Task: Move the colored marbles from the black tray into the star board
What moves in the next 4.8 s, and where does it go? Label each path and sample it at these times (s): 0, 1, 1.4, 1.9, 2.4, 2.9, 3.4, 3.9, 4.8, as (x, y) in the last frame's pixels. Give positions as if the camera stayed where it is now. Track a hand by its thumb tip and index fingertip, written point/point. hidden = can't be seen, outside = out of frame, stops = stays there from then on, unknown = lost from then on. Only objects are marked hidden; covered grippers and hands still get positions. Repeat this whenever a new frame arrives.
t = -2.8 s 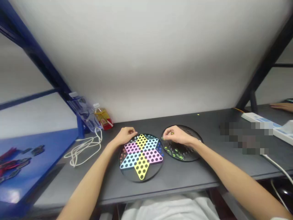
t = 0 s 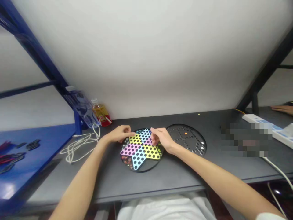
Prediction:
right hand: (152, 128)/(153, 139) (159, 142)/(158, 144) (162, 143)/(159, 143) (162, 143)/(161, 145) (161, 144)/(159, 146) (159, 144)/(159, 145) (162, 144)/(160, 143) (159, 146)/(161, 146) (162, 141)/(165, 141)

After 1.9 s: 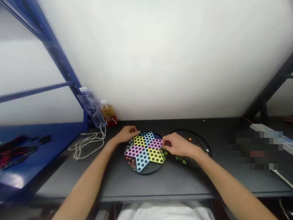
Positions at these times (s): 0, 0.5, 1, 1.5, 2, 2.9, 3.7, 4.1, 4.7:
right hand: (167, 147)/(165, 149) (165, 148)/(164, 149) (163, 148)/(163, 148) (166, 148)/(164, 147) (163, 150)/(165, 150) (166, 145)/(169, 145) (173, 139)/(169, 138) (171, 132)/(170, 131) (169, 145)/(169, 143)

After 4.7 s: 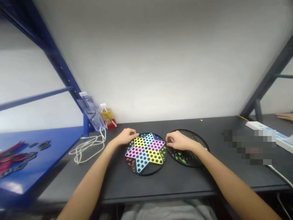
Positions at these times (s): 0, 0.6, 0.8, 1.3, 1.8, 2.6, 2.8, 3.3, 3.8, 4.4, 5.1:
handful of green marbles: (180, 158) (180, 158) (180, 158) (180, 158) (180, 158) (188, 137) (190, 132) hidden hidden (194, 130) (185, 132)
left hand: (139, 135)/(135, 139) (139, 134)/(135, 138) (137, 135)/(136, 134) (129, 141)/(132, 135) (135, 132)/(133, 136) stops
right hand: (168, 145)/(168, 143) (170, 135)/(176, 136) (182, 152)/(178, 146) (177, 140)/(176, 138) (171, 135)/(184, 137) (177, 142)/(177, 143) (187, 128)/(187, 132) (178, 150)/(184, 154) (179, 162)/(182, 159) (192, 123)/(190, 127) (187, 164)/(184, 161)

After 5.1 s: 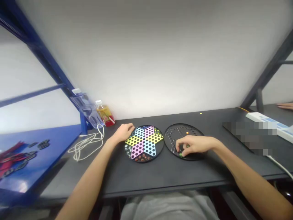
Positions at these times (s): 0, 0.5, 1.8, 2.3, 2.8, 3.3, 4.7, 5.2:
handful of green marbles: (184, 126) (178, 128) hidden (156, 131) (156, 134) (160, 139) stops
left hand: (135, 127)/(134, 130) (134, 129)/(134, 129) (128, 130)/(132, 128) (129, 130)/(132, 128) (129, 130)/(132, 128) (129, 130)/(132, 128) (134, 128)/(132, 131) (133, 129)/(133, 131)
right hand: (185, 158)/(182, 155) (179, 129)/(178, 129) (161, 118)/(164, 122) (159, 118)/(161, 123) (158, 119)/(159, 124) (158, 119)/(157, 125) (179, 132)/(180, 132) (144, 138)/(143, 139)

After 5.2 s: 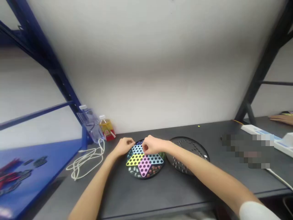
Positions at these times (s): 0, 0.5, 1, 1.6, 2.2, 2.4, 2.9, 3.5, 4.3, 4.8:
round star game board: (145, 158) (145, 158) (145, 158) (145, 158) (157, 151) (160, 151) (148, 159) hidden hidden hidden
round black tray lid with printed top: (188, 155) (188, 155) (188, 155) (188, 155) (192, 135) (189, 130) (163, 149) (160, 150) (161, 152) (160, 153)
left hand: (134, 143)/(134, 145) (134, 143)/(134, 145) (135, 143)/(134, 145) (136, 142)/(133, 145) (142, 143)/(143, 143) (145, 143)/(146, 143) (141, 137)/(143, 144) (146, 145)/(144, 144) (144, 157)/(146, 141) (143, 151)/(144, 140)
right hand: (146, 152)/(145, 153) (145, 154)/(144, 154) (170, 136)/(170, 138) (190, 140)/(194, 140) (199, 121)/(194, 117) (193, 123)/(189, 118) (155, 169)/(151, 155) (156, 164)/(153, 158) (169, 144)/(168, 140) (171, 141)/(176, 147)

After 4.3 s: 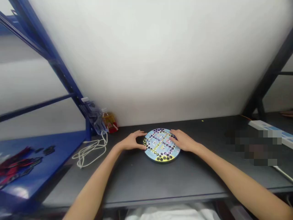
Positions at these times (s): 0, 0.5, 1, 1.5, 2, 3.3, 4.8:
left hand: (145, 149)/(147, 134) (144, 144)/(145, 133) (144, 136)/(144, 132) (137, 134)/(134, 128) stops
right hand: (171, 138)/(169, 134) (172, 135)/(178, 141) (172, 137)/(178, 143) (177, 131)/(179, 124) stops

